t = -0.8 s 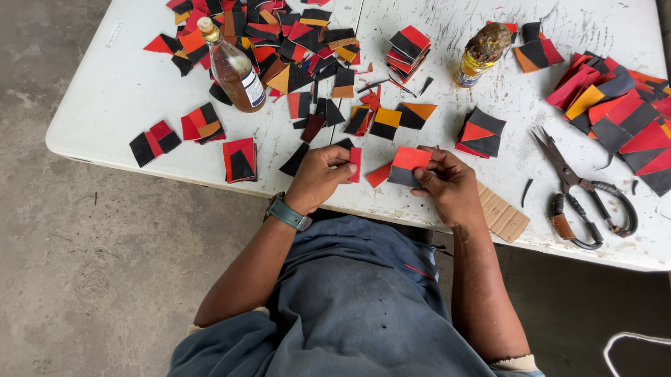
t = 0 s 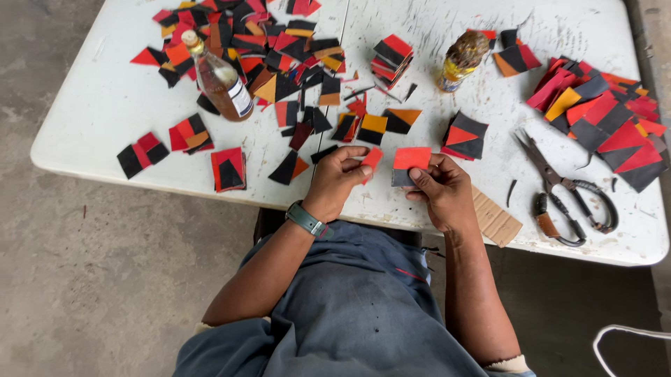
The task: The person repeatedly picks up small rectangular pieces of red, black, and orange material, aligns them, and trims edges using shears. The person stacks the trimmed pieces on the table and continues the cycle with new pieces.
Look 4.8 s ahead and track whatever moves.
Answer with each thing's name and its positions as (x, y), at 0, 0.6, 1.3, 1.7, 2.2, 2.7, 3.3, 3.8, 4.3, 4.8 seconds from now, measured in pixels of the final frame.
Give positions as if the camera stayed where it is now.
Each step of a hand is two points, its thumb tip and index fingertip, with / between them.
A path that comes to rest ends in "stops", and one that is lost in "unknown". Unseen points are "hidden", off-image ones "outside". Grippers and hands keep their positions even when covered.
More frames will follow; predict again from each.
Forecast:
red and black patchwork square: (410, 167) (427, 160) (408, 167) (404, 168) (397, 168) stops
orange-red strip: (371, 161) (376, 190) (365, 169) stops
black flared scrap: (284, 169) (284, 169) (284, 169) (284, 169) (290, 167) (294, 165) (300, 185) (314, 186) stops
dark maroon scrap: (300, 135) (300, 135) (300, 135) (300, 135) (300, 135) (300, 135) (300, 135) (299, 128) (301, 156) (301, 156)
left hand: (371, 170)/(371, 159) (373, 193)/(378, 184) (301, 139)/(292, 124) (289, 162)/(281, 145) (292, 167)/(283, 158) (295, 156)/(295, 158) (307, 176)/(306, 171) (312, 133)/(302, 121) (311, 110)/(304, 107) (322, 121)/(309, 106)
right hand: (414, 172)/(416, 159) (429, 166)/(435, 155) (411, 173)/(416, 160) (406, 175)/(410, 162) (415, 169)/(406, 160) (408, 176)/(408, 158) stops

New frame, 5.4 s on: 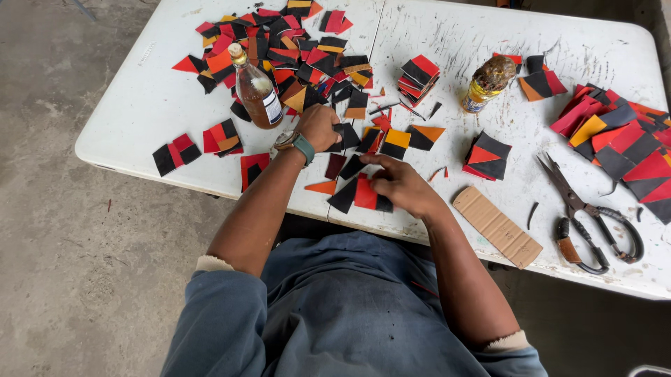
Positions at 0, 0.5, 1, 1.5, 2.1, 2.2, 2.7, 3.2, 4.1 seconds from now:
red and black patchwork square: (373, 194) (354, 194) (397, 178) (397, 183) (410, 184) (420, 182) (415, 181) (409, 183) (446, 184)
black tapered scrap: (352, 167) (326, 154) stops
black rectangular strip: (338, 130) (329, 119) (349, 157) (374, 186) (369, 187) (379, 213) (357, 163) stops
black angular scrap: (350, 136) (350, 136) (350, 136) (350, 136) (350, 136) (350, 136) (350, 136) (353, 127) (388, 193)
left hand: (346, 136)/(340, 119) (332, 109)/(328, 103) (345, 151)/(349, 137) (374, 184)/(375, 162) (371, 182)/(373, 170) (377, 216)/(379, 195) (351, 172)/(353, 160) (361, 127)/(357, 111) (391, 195)/(394, 177)
right hand: (380, 190)/(364, 162) (344, 183)/(337, 152) (398, 182)/(398, 165) (399, 184)/(400, 171) (408, 187)/(415, 165) (414, 191)/(422, 166) (410, 191)/(414, 171) (405, 192)/(410, 171) (446, 185)/(450, 176)

